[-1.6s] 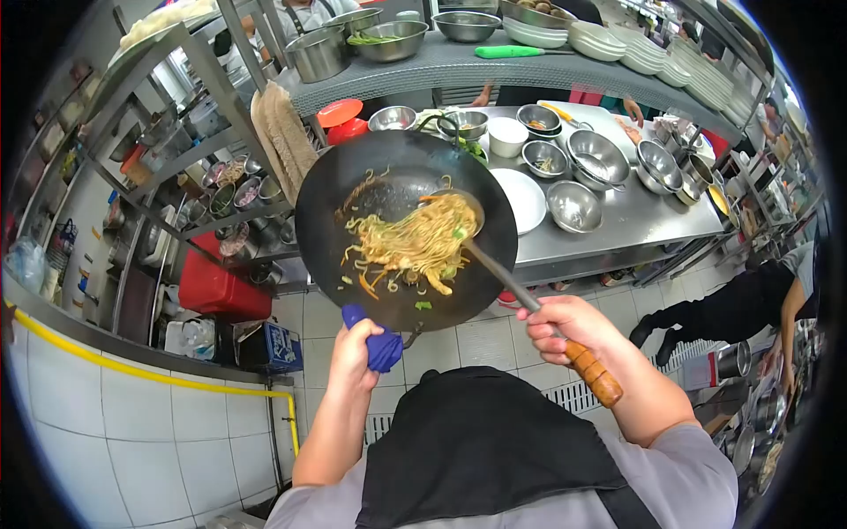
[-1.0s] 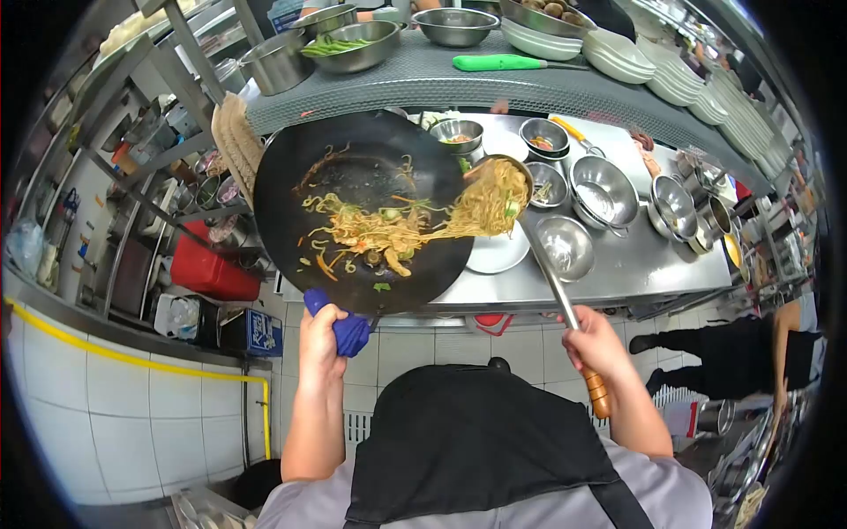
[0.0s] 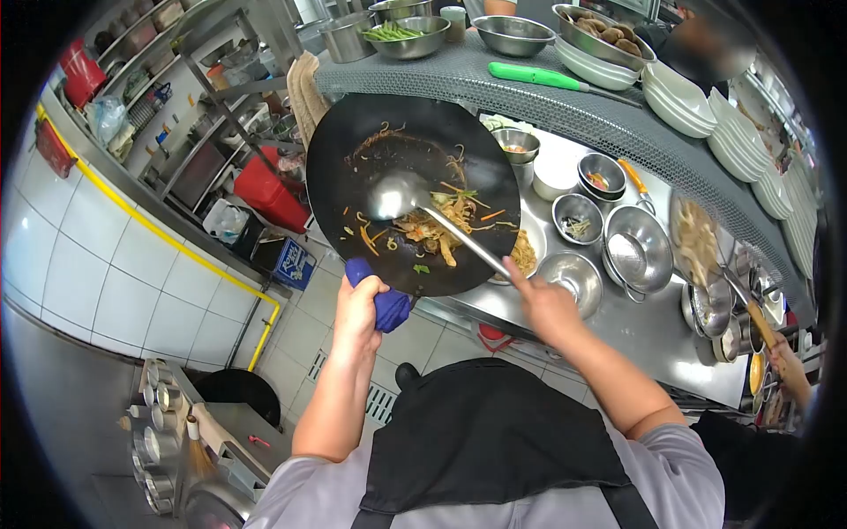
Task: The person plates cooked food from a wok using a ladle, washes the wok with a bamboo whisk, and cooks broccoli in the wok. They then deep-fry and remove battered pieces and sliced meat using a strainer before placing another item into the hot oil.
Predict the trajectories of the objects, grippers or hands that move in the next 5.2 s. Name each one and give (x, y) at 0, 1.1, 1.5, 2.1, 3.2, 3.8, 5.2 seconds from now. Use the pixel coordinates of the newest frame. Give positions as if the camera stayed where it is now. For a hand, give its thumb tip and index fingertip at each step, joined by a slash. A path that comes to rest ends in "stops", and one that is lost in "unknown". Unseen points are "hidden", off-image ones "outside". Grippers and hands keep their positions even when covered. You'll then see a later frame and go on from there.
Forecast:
black wok: (413, 194) (396, 191) (403, 192) (396, 188) (432, 195) (408, 193) (392, 196)
steel ladle with wooden handle: (463, 238) (571, 267) (453, 219) (550, 246) (472, 215) (539, 227) (568, 239)
blue cloth: (385, 302) (372, 290) (374, 291) (379, 282) (379, 300) (381, 294) (369, 296)
stir-fried noodles: (437, 222) (465, 236) (483, 237) (507, 246) stops
left hand: (381, 284)/(376, 269) (370, 272)/(366, 257) (370, 272)/(369, 257) (377, 262)/(373, 250) (383, 274)/(378, 260) (377, 275)/(374, 254) (363, 275)/(356, 261)
right hand: (531, 303)/(513, 263) (620, 330)/(606, 294) (514, 285)/(497, 247) (607, 314)/(591, 277) (536, 266)/(515, 237) (609, 279)/(584, 247) (633, 285)/(610, 254)

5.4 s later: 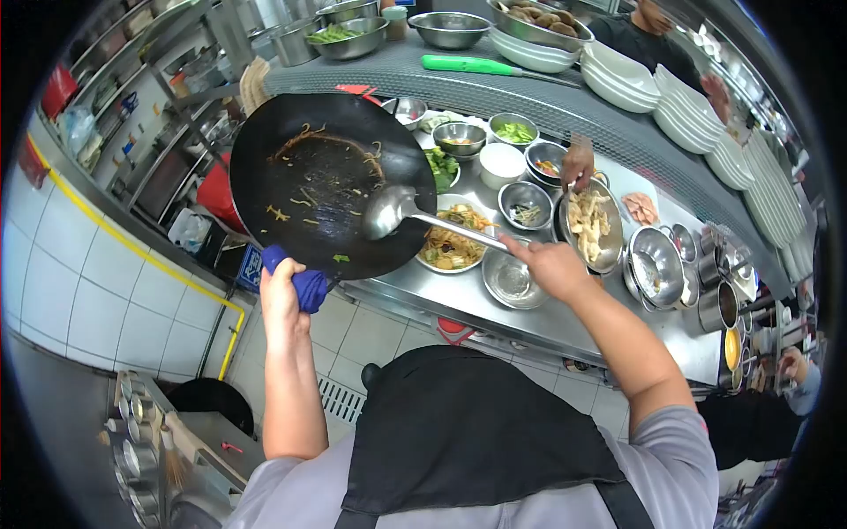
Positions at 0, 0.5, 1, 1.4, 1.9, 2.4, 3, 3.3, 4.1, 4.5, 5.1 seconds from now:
black wok: (332, 186) (320, 205) (218, 395) (195, 504) (200, 528) outside stops
steel ladle with wooden handle: (457, 229) (471, 217) (320, 295) (292, 312) (158, 375) (141, 486) outside outside outside outside outside
blue cloth: (304, 284) (270, 315) (225, 506) (214, 509) (199, 509) (195, 508) (262, 515) stops
left hand: (297, 263)/(292, 249) (266, 288)/(268, 287) (208, 489)/(214, 487) (203, 511)/(204, 509) (196, 516)/(193, 513) (189, 516)/(192, 510) (254, 504)/(260, 512) (254, 505)/(262, 514) (279, 488)/(286, 492) (194, 493)/(194, 506) (207, 493)/(215, 496)
right hand: (547, 261)/(513, 235) (552, 287)/(548, 273) (381, 328)/(398, 323) (344, 334)/(355, 331) (192, 373)/(195, 369) (153, 444)/(152, 442) outside outside outside outside (150, 498)/(149, 510)

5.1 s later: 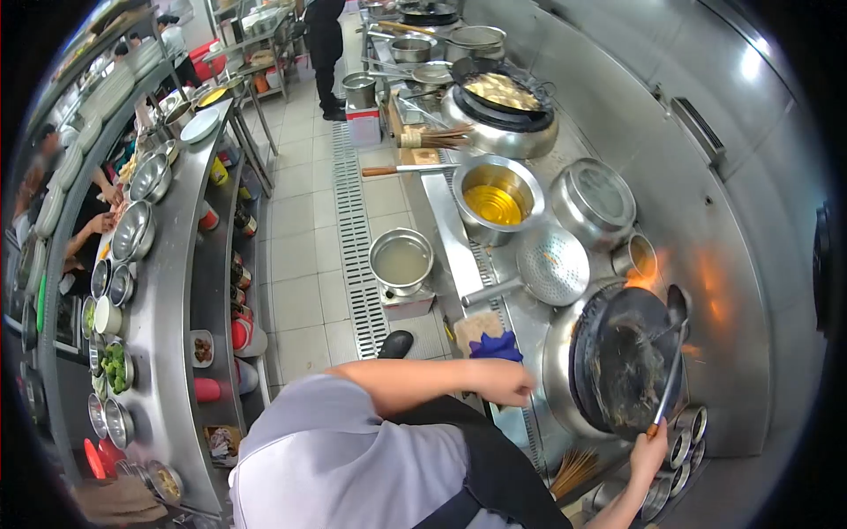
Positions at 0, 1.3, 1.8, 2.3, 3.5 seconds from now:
steel ladle with wooden handle: (672, 368) (587, 183) (655, 236) (692, 387) (627, 233)
perforated steel strainer: (551, 266) (551, 266) (551, 266) (551, 266) (578, 247)
left hand: (522, 405)/(520, 396) (338, 262)/(335, 253) (456, 291)/(461, 284) (607, 423)/(606, 413) (550, 280)/(547, 280)
right hand: (648, 435)/(666, 418) (596, 204)/(594, 208) (677, 278)/(660, 266) (679, 430)/(676, 427) (630, 252)/(630, 257)

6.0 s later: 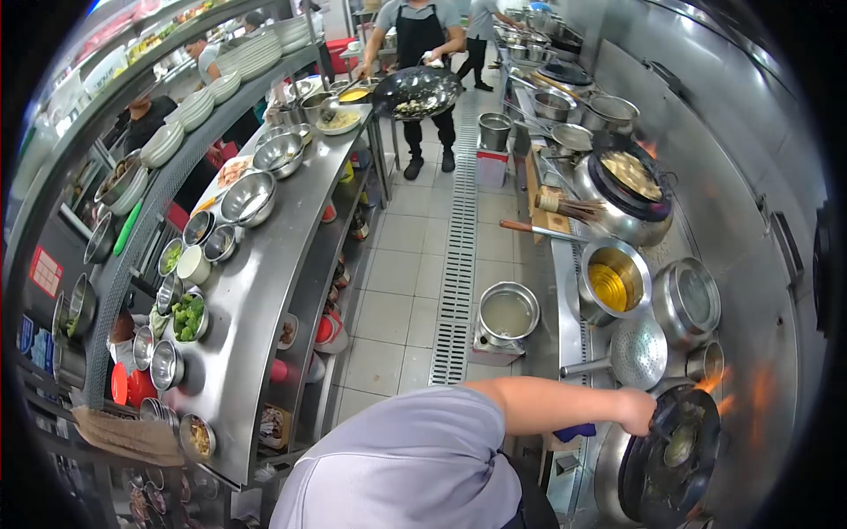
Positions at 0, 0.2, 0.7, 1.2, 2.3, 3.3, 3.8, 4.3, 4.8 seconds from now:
steel ladle with wooden handle: (666, 434) (661, 445) (650, 432) (649, 432) (635, 373) (602, 368) (615, 373) stops
bamboo whisk: hidden outside (685, 471) (680, 475) (686, 450) (697, 441) (683, 443) (673, 492) (706, 458)
left hand: (639, 430)/(638, 423) (643, 442)/(644, 436) (658, 439)/(662, 427) (651, 436)/(656, 431) (585, 411)/(589, 400) (549, 400)/(568, 377) (570, 411)/(591, 388) (632, 492)/(659, 483) (625, 494)/(650, 486)
right hand: outside/(611, 528) outside (661, 504)/(679, 487) (668, 496)/(676, 480) (673, 469)/(671, 468) (684, 459)/(682, 459) (669, 465)/(667, 467) (658, 507)/(658, 509) (689, 475)/(687, 475)

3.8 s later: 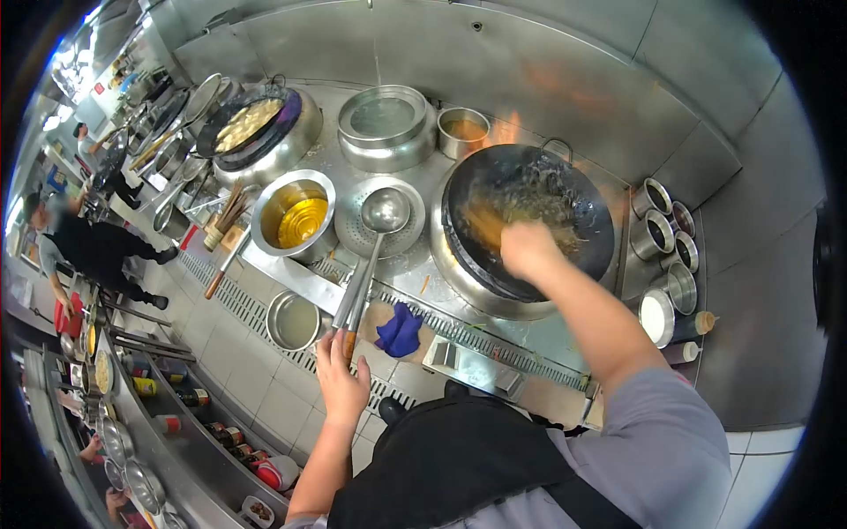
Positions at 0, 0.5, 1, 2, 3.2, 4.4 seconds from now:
black wok: (529, 222) (529, 222) (529, 222) (529, 222) (529, 222) (528, 242)
bamboo whisk: (492, 227) (566, 244) (554, 185) (497, 204) (538, 181) (621, 311)
left hand: (357, 358)/(337, 331) (500, 329)/(512, 292) (509, 322)/(521, 288) (506, 330)/(519, 288) (503, 332)/(518, 288) (529, 340)/(514, 338)
right hand: (514, 251)/(517, 251) (573, 267)/(578, 265) (561, 212)/(562, 213) (510, 223)/(515, 221) (545, 206)/(550, 205) (634, 353)/(631, 311)

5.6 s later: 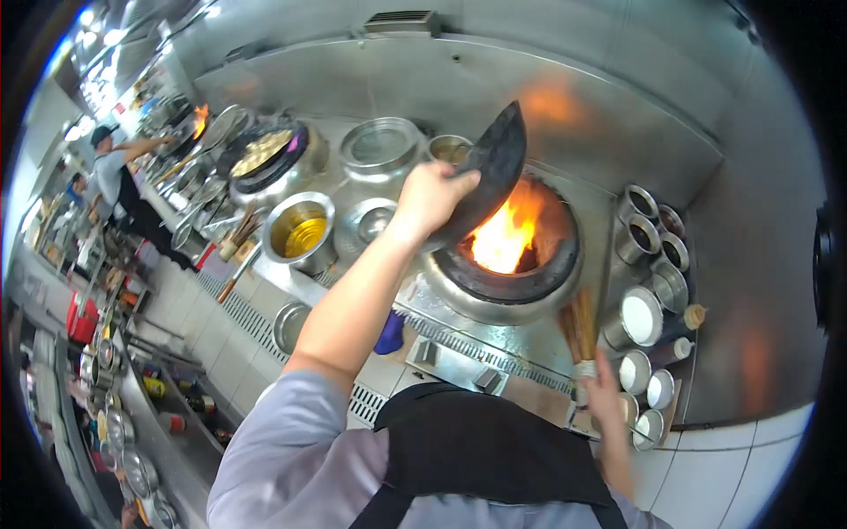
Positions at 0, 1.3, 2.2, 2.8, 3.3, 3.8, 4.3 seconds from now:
black wok: (487, 172) (508, 223) stops
steel ladle with wooden handle: (373, 225) (325, 223) (298, 155) (334, 140) (366, 100) (365, 139) (428, 151)
bamboo whisk: (582, 341) (547, 328) stops
perforated steel strainer: (367, 235) (361, 234) (372, 198) (373, 230) stops
left hand: (474, 178)/(455, 183) (334, 313)/(329, 320) (359, 241)/(356, 246) (351, 286)/(352, 288) (325, 343)/(325, 336) (337, 335)/(338, 326) (497, 313)/(497, 297)
right hand: (585, 376)/(599, 345) (414, 291)/(410, 284) (383, 188)/(381, 188) (376, 167)/(377, 170) (386, 132)/(384, 135) (392, 167)/(398, 167) (497, 191)/(487, 193)

